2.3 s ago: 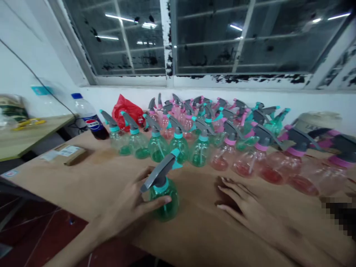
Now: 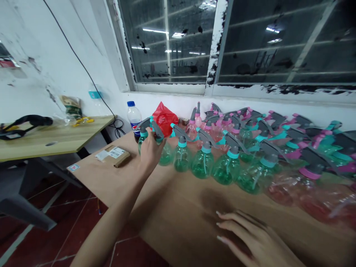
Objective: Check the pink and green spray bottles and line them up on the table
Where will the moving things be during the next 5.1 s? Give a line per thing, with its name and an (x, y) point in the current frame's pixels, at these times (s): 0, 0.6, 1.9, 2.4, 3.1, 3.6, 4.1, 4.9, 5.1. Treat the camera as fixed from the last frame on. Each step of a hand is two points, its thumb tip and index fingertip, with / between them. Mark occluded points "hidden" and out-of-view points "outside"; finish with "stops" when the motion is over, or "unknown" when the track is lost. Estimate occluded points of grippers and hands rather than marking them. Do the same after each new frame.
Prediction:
green spray bottle: (163, 150) (160, 160) hidden (258, 233) (305, 245) (313, 233) stops
left hand: (165, 139)/(159, 133) (160, 149)/(157, 147) unknown
right hand: (228, 239)/(218, 229) (178, 189)/(172, 181) (195, 193)/(194, 185) outside/(252, 200) outside/(291, 215) (309, 247)/(294, 215) stops

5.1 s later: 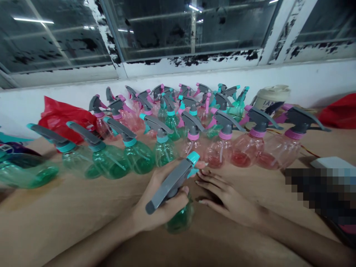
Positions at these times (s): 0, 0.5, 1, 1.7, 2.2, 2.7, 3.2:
left hand: (187, 189)/(196, 183) (187, 191)/(199, 184) (187, 189)/(189, 188) (188, 186)/(192, 184) (188, 184)/(190, 181) (185, 185)/(187, 184) (186, 186)/(187, 186)

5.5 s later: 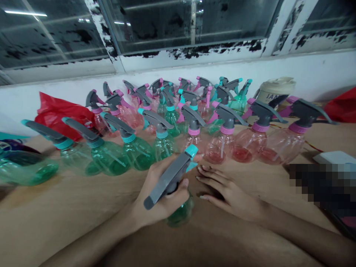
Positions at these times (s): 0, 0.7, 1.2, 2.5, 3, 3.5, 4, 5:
green spray bottle: (179, 202) (179, 205) (170, 216) hidden (41, 173) (47, 169) (22, 174) (22, 174)
green spray bottle: (77, 156) (77, 156) (77, 156) (77, 156) (77, 156) (77, 156) (77, 156) (87, 159)
left hand: (185, 182)/(189, 176) (196, 199)/(187, 152) (170, 209)/(167, 183) unknown
right hand: (204, 198)/(197, 179) (204, 198)/(197, 179) (204, 198)/(197, 181) (132, 212)/(132, 203) (132, 216)/(131, 207) (137, 224)/(137, 214) (116, 211)/(120, 200) (121, 174)/(114, 165)

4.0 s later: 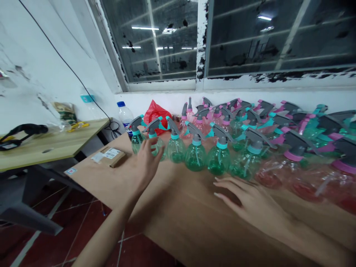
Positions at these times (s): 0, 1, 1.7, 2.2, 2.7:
green spray bottle: (176, 147) (183, 146) (174, 155) (181, 152) (183, 150)
left hand: (163, 145)/(158, 139) (188, 143)/(181, 137) (177, 152)/(169, 148) (184, 149)/(179, 144) (187, 147)/(181, 144)
right hand: (220, 192)/(216, 185) (212, 166)/(207, 156) (205, 185)/(196, 173) (202, 179)/(195, 164) (210, 183)/(203, 166)

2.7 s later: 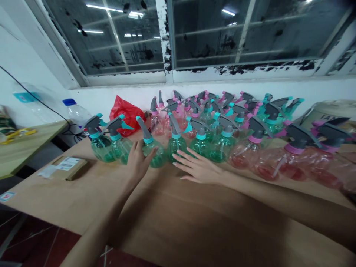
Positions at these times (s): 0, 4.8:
green spray bottle: (152, 151) (244, 187)
left hand: (156, 147)/(150, 145) (270, 182)/(278, 176)
right hand: (182, 179)/(174, 164) (251, 205)/(242, 180)

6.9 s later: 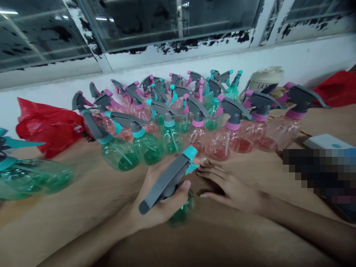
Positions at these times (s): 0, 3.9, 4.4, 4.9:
left hand: (189, 183)/(193, 184) (188, 182)/(195, 176) unknown

